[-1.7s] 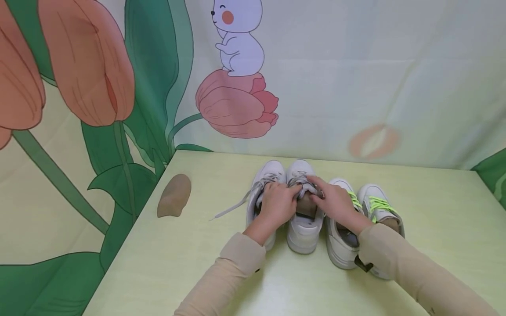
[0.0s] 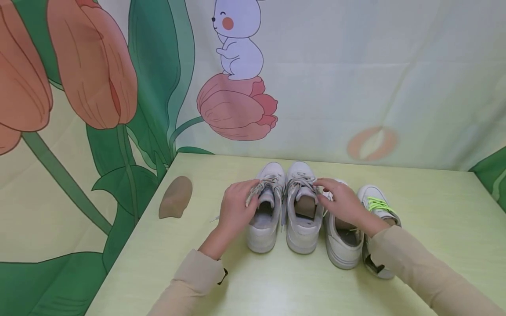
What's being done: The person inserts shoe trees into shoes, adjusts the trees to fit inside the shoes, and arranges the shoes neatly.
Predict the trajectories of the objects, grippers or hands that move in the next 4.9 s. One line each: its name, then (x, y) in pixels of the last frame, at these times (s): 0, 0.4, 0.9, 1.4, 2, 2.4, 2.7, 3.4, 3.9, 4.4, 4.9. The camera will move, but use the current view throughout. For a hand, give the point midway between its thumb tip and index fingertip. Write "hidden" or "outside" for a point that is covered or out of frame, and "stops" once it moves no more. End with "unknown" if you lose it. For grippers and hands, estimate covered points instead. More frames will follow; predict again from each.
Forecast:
brown shoe tree: (176, 197) (176, 197) (176, 197) (176, 197) (176, 197) (181, 190) (181, 190) (179, 189) (180, 190) (185, 188) (191, 187)
left hand: (251, 184) (225, 184) (208, 186) (198, 186) (187, 186) (179, 187) (177, 188) (180, 193) (180, 193) (185, 192) (189, 190)

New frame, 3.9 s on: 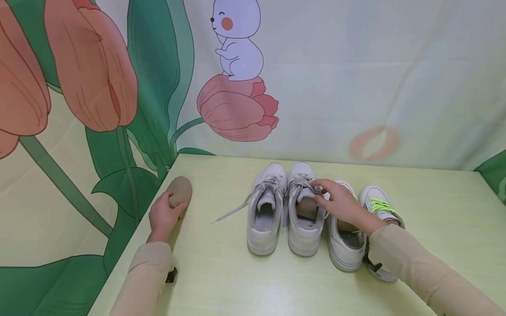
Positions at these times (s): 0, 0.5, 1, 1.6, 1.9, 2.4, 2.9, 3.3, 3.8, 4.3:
brown shoe tree: (179, 193) (184, 191) (189, 190) (198, 190) (203, 190) (206, 202) (205, 214) (220, 209) (234, 200) (229, 210)
left hand: (181, 194) (185, 193) (190, 191) (198, 191) (204, 191) (210, 193) (214, 198) (220, 199) (225, 202) (225, 211)
right hand: (300, 187) (300, 187) (300, 185) (297, 183) (293, 183) (283, 187) (271, 190) (266, 189) (261, 189) (255, 191)

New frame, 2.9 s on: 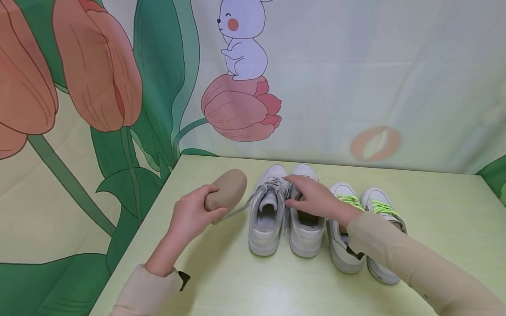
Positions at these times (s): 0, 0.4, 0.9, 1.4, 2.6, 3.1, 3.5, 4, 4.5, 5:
brown shoe tree: (226, 191) (233, 192) (239, 195) (239, 206) (253, 214) (253, 216) (255, 217) (265, 216) (271, 211) (274, 213)
white sneaker with gray laces: (268, 210) (268, 210) (268, 210) (268, 210) (271, 202) stops
left hand: (220, 194) (226, 195) (231, 198) (231, 207) (242, 212) (242, 214) (244, 215) (254, 213) (261, 210) (262, 211)
right hand: (276, 186) (271, 185) (265, 186) (260, 188) (263, 185) (264, 188) stops

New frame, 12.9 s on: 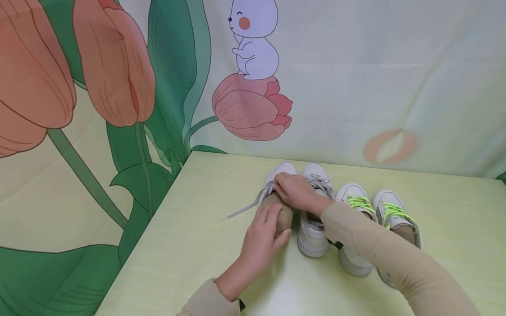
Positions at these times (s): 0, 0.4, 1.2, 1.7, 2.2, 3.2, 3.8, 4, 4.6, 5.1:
brown shoe tree: (280, 213) (278, 211) (278, 211) (278, 210) (278, 209) (277, 207) (276, 207) stops
left hand: (277, 212) (275, 207) (273, 206) (272, 203) (275, 199) (270, 199) stops
right hand: (267, 182) (269, 186) (277, 189) stops

